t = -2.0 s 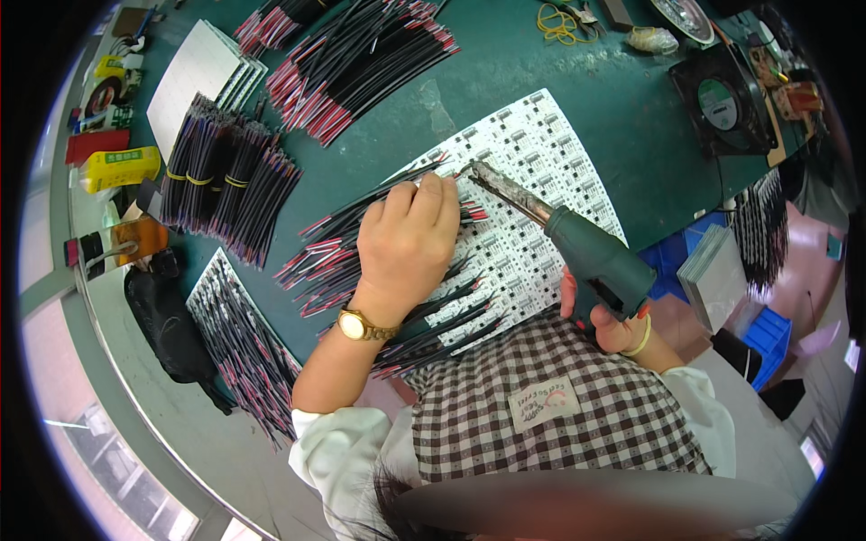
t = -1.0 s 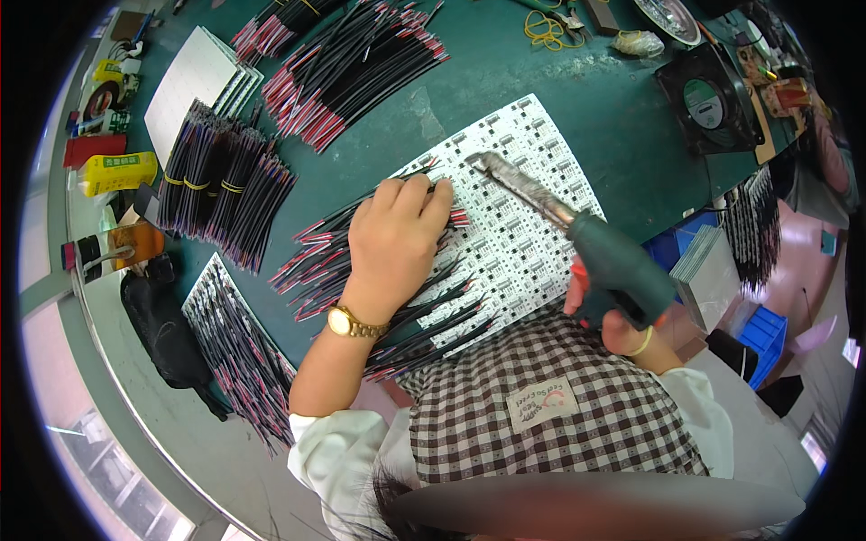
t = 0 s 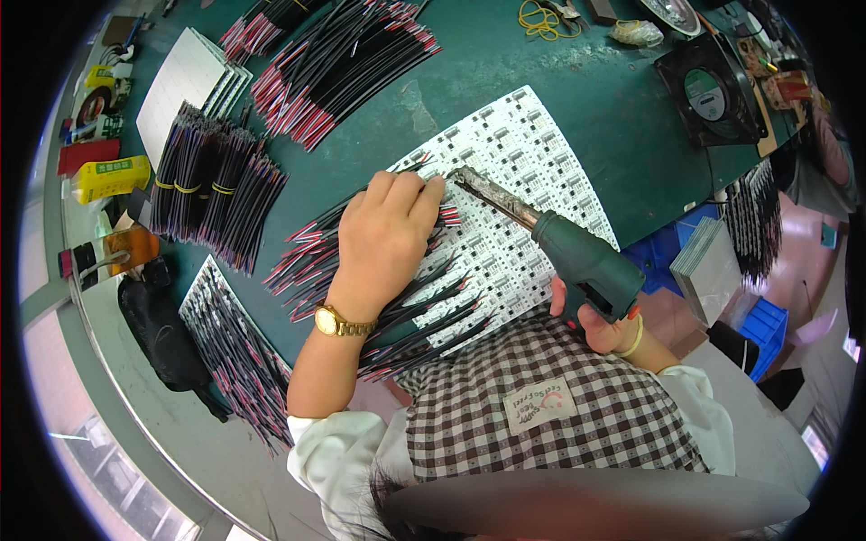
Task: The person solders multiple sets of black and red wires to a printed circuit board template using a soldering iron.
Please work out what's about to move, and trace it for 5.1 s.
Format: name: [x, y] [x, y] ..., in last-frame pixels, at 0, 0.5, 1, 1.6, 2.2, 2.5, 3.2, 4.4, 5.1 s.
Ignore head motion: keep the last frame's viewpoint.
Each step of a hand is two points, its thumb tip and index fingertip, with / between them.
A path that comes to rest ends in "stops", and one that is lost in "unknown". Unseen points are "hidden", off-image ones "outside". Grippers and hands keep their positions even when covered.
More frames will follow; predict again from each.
green soldering gun: [563, 241] [576, 242] [578, 244] [561, 248] [592, 255] [585, 257] [574, 262] [581, 257] [565, 264]
handful of black and red wires: [334, 239] [335, 240] [330, 240] [330, 240] [313, 247] [335, 265] [350, 261] stops
left hand: [427, 206]/[438, 184] [428, 208]/[438, 183] [410, 202]/[440, 187] [417, 204]/[439, 186] [402, 203]/[425, 184] [416, 222]/[421, 199] [431, 233]/[445, 210] [442, 229]/[454, 205] [441, 227]/[450, 205]
right hand: [575, 315]/[553, 285] [582, 320]/[556, 269] [598, 315]/[564, 268] [564, 317]/[555, 301] [593, 329]/[570, 277] [592, 327]/[572, 262] [580, 331]/[561, 273] [590, 325]/[567, 270] [576, 321]/[566, 305]

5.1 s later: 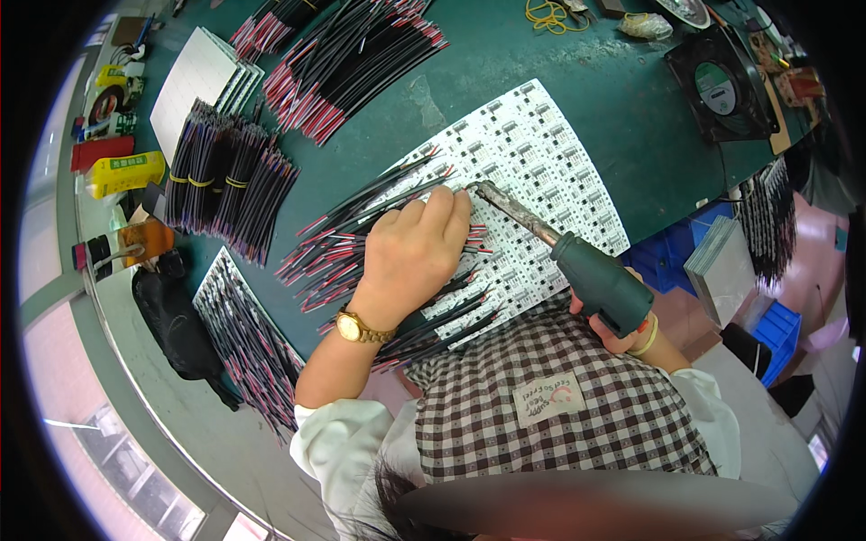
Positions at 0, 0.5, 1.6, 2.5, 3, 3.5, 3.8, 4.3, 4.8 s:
green soldering gun: [575, 258] [605, 262] [579, 256] [592, 255] [578, 259] [579, 260] [593, 258] [583, 262] [597, 266]
handful of black and red wires: [360, 249] [355, 248] [348, 238] [347, 230] [346, 234] [347, 238] stops
left hand: [450, 220]/[459, 198] [444, 220]/[461, 197] [425, 213]/[462, 195] [414, 211]/[454, 193] [416, 215]/[457, 197] [427, 214]/[458, 200] stops
right hand: [585, 317]/[575, 300] [597, 325]/[577, 266] [583, 321]/[569, 282] [607, 329]/[575, 269] [587, 329]/[568, 275] [586, 330]/[567, 272] [599, 333]/[572, 272] [590, 334]/[571, 272] [601, 336]/[572, 275]

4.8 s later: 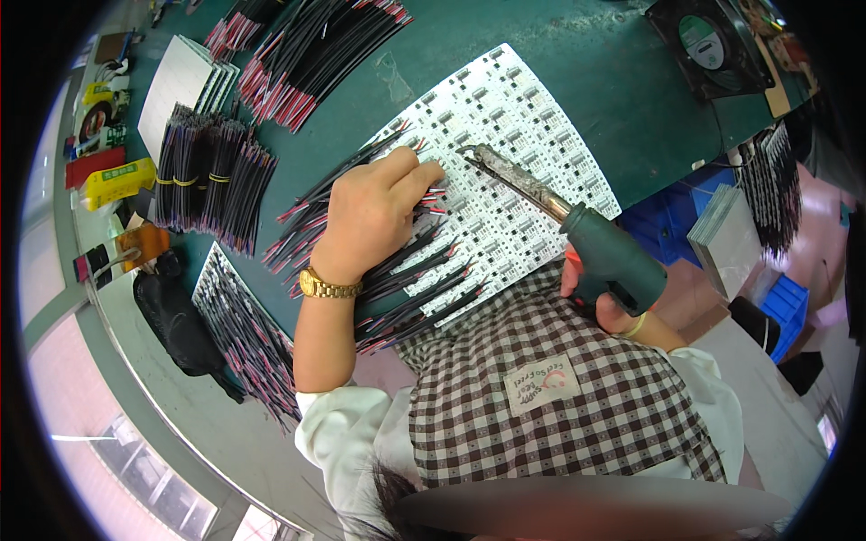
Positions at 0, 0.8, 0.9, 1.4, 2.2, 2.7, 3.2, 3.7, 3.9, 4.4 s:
green soldering gun: [587, 233] [580, 229] [580, 228] [580, 256] [596, 254] [586, 258] [594, 254] [593, 257] [590, 257] [604, 249]
handful of black and red wires: [325, 223] [343, 225] [341, 225] [347, 230] [346, 236] [339, 231] [340, 230] [340, 230] [341, 229] [331, 236]
left hand: [410, 189]/[434, 174] [415, 216]/[439, 192] [415, 216]/[441, 191] [432, 218]/[443, 192] [435, 214]/[443, 193] [425, 210]/[445, 191] [416, 216]/[447, 192] [431, 209]/[445, 195] [426, 209]/[448, 195] [416, 215]/[437, 196]
right hand: [594, 307]/[562, 244] [596, 304]/[565, 238] [595, 305]/[565, 239] [573, 315]/[562, 271] [577, 278]/[572, 267] [586, 317]/[570, 276] [589, 317]/[569, 266] [594, 326]/[574, 267] [595, 323]/[574, 267] [613, 324]/[576, 255]

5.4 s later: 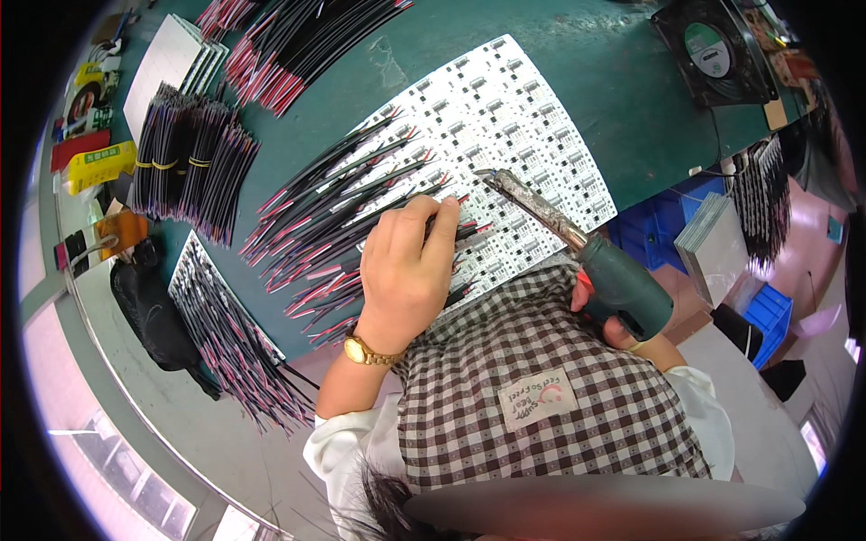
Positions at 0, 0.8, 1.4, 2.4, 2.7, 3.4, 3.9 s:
green soldering gun: [602, 260] [596, 263] [595, 272] [612, 273] [604, 277] [599, 275] [597, 277]
right hand: [605, 334]/[577, 278] [603, 335]/[574, 272] [597, 336]/[574, 288] [615, 350]/[583, 277] [601, 338]/[581, 302] [595, 334]/[581, 297] [593, 341]/[593, 286]

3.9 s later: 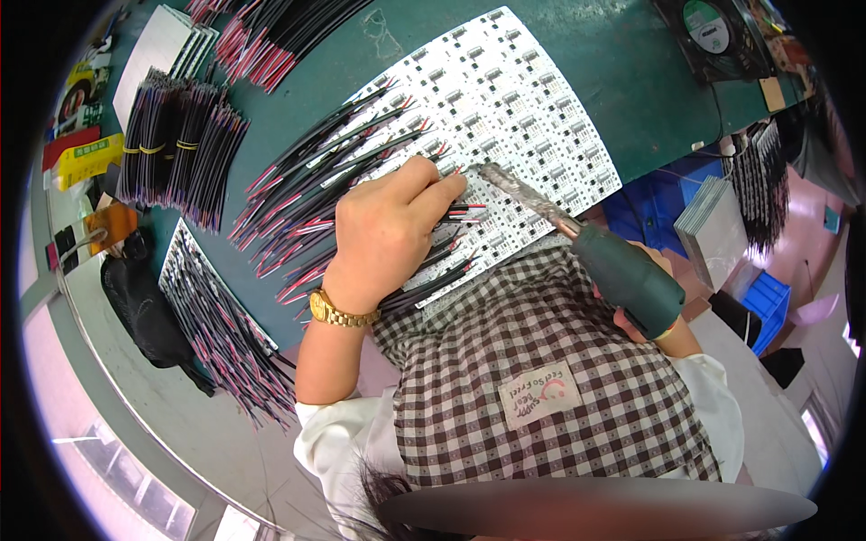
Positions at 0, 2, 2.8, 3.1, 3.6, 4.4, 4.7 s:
green soldering gun: [599, 252] [621, 254] [599, 255] [624, 252] [610, 252] stops
handful of black and red wires: [333, 250] [337, 243] [342, 257] [341, 255] [344, 269] [366, 286] [365, 286]
left hand: [424, 199]/[454, 184] [432, 208]/[459, 185] [444, 206]/[458, 180] [442, 207]/[458, 183] [439, 220]/[457, 182] stops
right hand: [598, 318]/[595, 261] [610, 301]/[592, 284] [597, 325]/[577, 268] [615, 309]/[580, 255] [612, 322]/[585, 259] [604, 319]/[579, 284] [615, 328]/[579, 269]

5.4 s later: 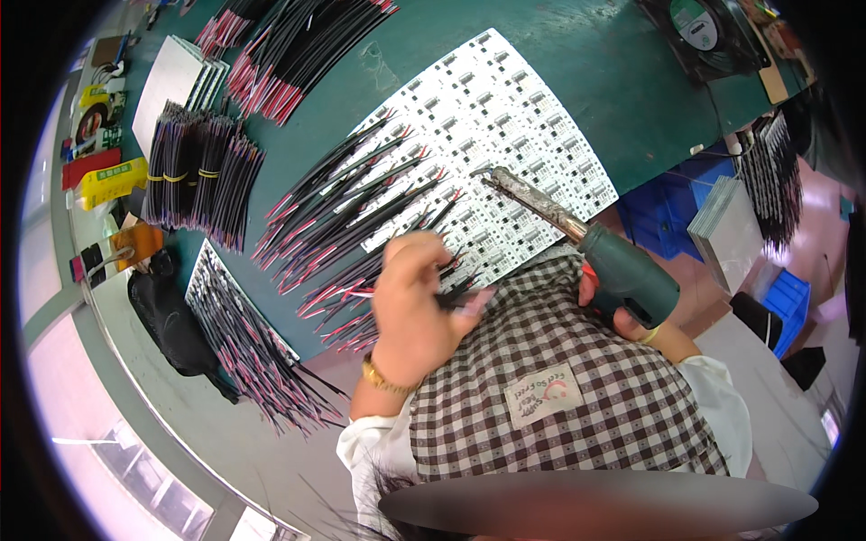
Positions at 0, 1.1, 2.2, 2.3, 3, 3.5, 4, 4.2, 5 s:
green soldering gun: [605, 252] [611, 284] [624, 285] [622, 283] [618, 284] [620, 290] [627, 292] [617, 294] [643, 273]
handful of black and red wires: [371, 311] [371, 294] [371, 283] stops
left hand: [473, 285]/[448, 251] [456, 250]/[463, 232] [446, 244]/[469, 222] [436, 243]/[470, 222] [439, 247]/[474, 224] [447, 245]/[474, 223] [441, 247]/[476, 224] [440, 247]/[477, 226] [455, 242]/[473, 228]
right hand: [621, 326]/[585, 261] [601, 352]/[594, 294] [619, 351]/[603, 299] [621, 353]/[602, 299] [616, 355]/[601, 291] [614, 349]/[601, 301] [621, 352]/[609, 297] [611, 356]/[603, 299] [623, 337]/[606, 283]

